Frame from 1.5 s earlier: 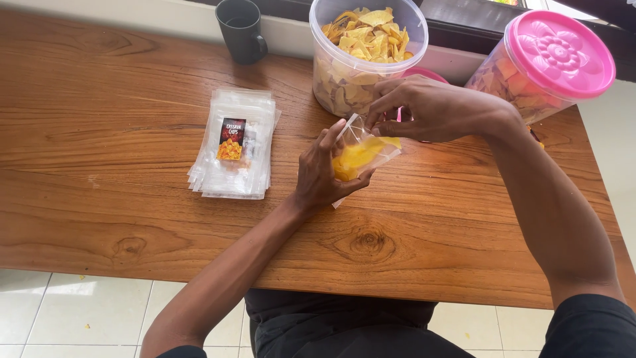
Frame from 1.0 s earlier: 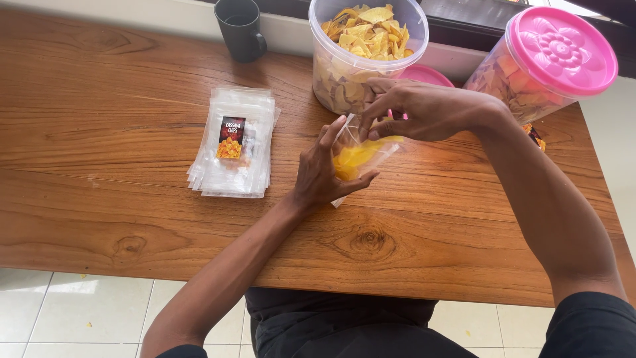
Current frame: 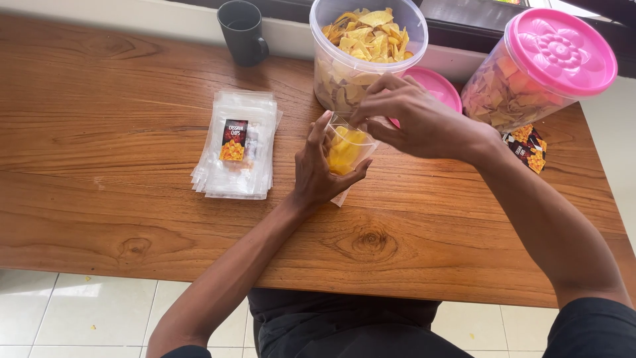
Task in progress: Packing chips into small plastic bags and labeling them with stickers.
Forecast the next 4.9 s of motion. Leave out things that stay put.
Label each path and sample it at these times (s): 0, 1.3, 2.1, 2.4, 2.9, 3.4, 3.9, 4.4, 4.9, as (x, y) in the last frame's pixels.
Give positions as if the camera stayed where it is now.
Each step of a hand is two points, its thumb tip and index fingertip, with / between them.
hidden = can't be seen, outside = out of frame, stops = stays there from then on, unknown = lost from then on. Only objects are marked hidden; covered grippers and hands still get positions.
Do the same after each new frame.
clear zip bag with chips: (347, 152) (360, 162) (359, 169) (355, 159) (354, 165) (354, 146) (349, 151) stops
left hand: (369, 162)/(328, 114) (348, 140)/(350, 153) (351, 144)/(358, 154) (338, 134)/(353, 140) (338, 141)/(351, 145) (369, 161)/(341, 108) (373, 156)/(342, 108) (368, 153)/(340, 110) (373, 159)/(337, 108)
right hand: (363, 129)/(362, 128) (387, 137)/(377, 138) (373, 150)/(365, 147) (388, 126)/(368, 130) (370, 161)/(353, 154) (367, 142)/(359, 139) (366, 146)/(352, 140) (365, 145)/(346, 142) (367, 33)/(369, 14)

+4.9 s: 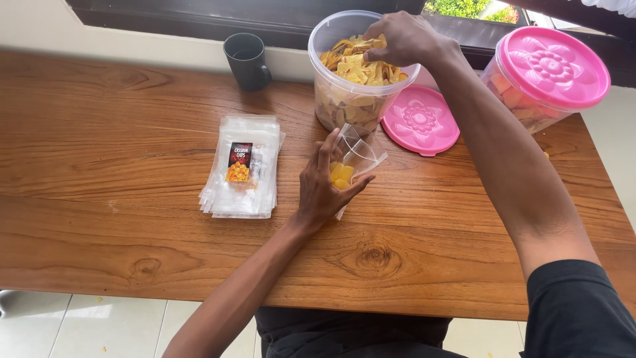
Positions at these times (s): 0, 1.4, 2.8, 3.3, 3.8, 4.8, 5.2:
clear zip bag with chips: (348, 167) (352, 173) (354, 175) (359, 176) (358, 176) (342, 169) (345, 171)
left hand: (373, 177)/(336, 130) (373, 180)/(343, 133) (375, 185)/(348, 136) (380, 190)/(355, 139) (379, 187)/(353, 138) (363, 172)/(329, 139) (367, 176)/(331, 140)
right hand: (363, 59)/(365, 41) (366, 144)/(360, 146) (371, 153)/(373, 170) (384, 147)/(371, 169) (378, 163)/(377, 181) (353, 60)/(350, 57) (340, 56)/(360, 63)

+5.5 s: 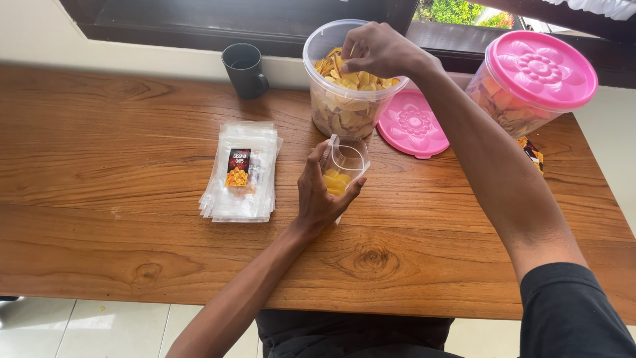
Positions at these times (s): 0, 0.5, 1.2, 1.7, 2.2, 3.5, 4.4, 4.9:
clear zip bag with chips: (342, 174) (341, 172) (341, 174) (340, 173) (342, 174) (344, 176) (360, 196) (367, 209)
small bunch of cassava chips: hidden (357, 49) (353, 67) (363, 43) (348, 147) (344, 174) hidden hidden
left hand: (364, 179)/(327, 144) (368, 179)/(322, 140) (364, 176)/(324, 139) (364, 174)/(322, 141) (367, 176)/(324, 142) (369, 180)/(326, 142) (383, 186)/(350, 146) (366, 179)/(367, 156)
right hand: (341, 72)/(346, 62) (358, 43)/(367, 41) (356, 55)/(359, 50) (374, 40)/(379, 36) (354, 139)/(336, 126) (361, 174)/(360, 180) (374, 170)/(371, 149) (383, 198)/(386, 179)

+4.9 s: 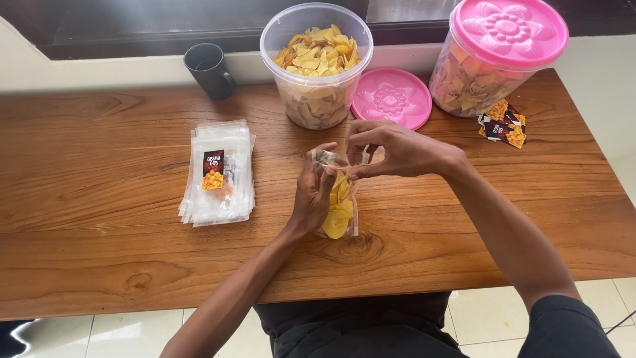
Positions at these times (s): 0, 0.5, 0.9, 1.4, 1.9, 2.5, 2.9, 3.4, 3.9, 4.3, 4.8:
clear zip bag with chips: (338, 196) (337, 197) (338, 205) (338, 210) (336, 202) (338, 203) (337, 197) (342, 198) (346, 199) (343, 199) (344, 205)
left hand: (334, 167)/(335, 143) (319, 165)/(336, 148) (323, 166)/(340, 163) (327, 166)/(331, 174) (317, 162)/(321, 170) (318, 161)/(324, 170) (329, 164)/(327, 155) (338, 159)/(334, 153) (341, 160)/(343, 159) (344, 160)/(344, 162) (351, 167)/(350, 165)
right hand: (351, 183)/(353, 164) (350, 179)/(345, 170) (356, 187)/(356, 192) (357, 204)/(357, 204) (354, 189)/(349, 185) (352, 189)/(337, 182) (348, 173)/(342, 149) (355, 161)/(356, 160) (359, 159)/(358, 160) (359, 160)/(357, 162) (353, 166)/(352, 168)

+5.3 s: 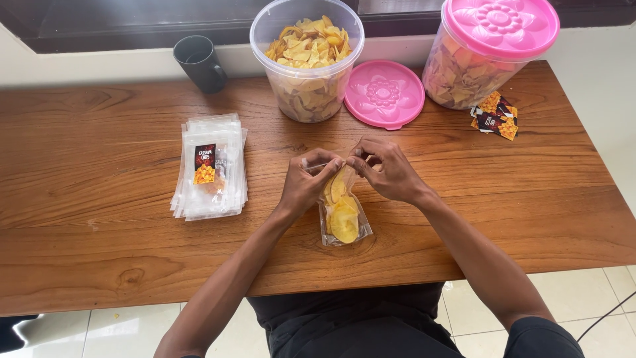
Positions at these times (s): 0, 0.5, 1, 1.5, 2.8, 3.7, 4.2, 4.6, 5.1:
clear zip bag with chips: (341, 202) (346, 198) (343, 198) (337, 196) (342, 178) (350, 181) (347, 183) (352, 179) (351, 188)
left hand: (345, 163)/(345, 161) (344, 164)/(345, 163) (343, 166)/(346, 168) (336, 160)/(340, 162) (346, 171)/(337, 147) (358, 173)/(355, 173) (356, 174)/(353, 176) (356, 177)/(326, 138) (367, 206)/(373, 169)
right hand: (350, 160)/(353, 167) (353, 161)/(356, 163) (352, 165)/(355, 165) (351, 162)/(352, 161) (362, 138)/(362, 156) (365, 139)/(370, 149) (364, 141)/(371, 154) (366, 140)/(370, 152) (370, 147)/(364, 140)

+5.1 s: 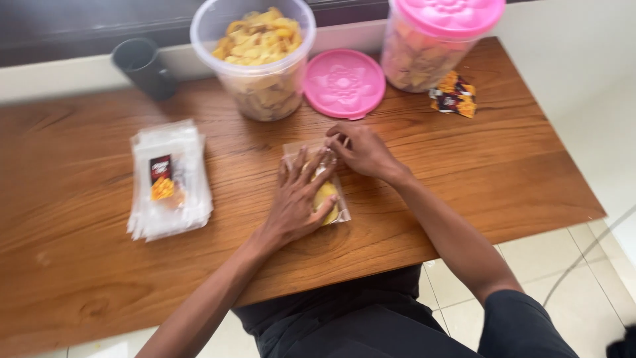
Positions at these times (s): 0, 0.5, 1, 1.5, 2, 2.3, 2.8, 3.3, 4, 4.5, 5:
cassava chips label sticker: (456, 104) (456, 104) (462, 100) (306, 133) (306, 139) stops
left hand: (336, 200)/(338, 163) (324, 178)/(323, 156) (304, 172)/(306, 154) (314, 144)/(303, 129) (316, 153)/(320, 142) (313, 151)/(322, 144) stops
right hand: (333, 141)/(326, 134) (458, 105)/(455, 101) (454, 104)/(454, 100) (313, 146)/(307, 134) (322, 147)/(319, 140) (323, 150)/(321, 143) stops

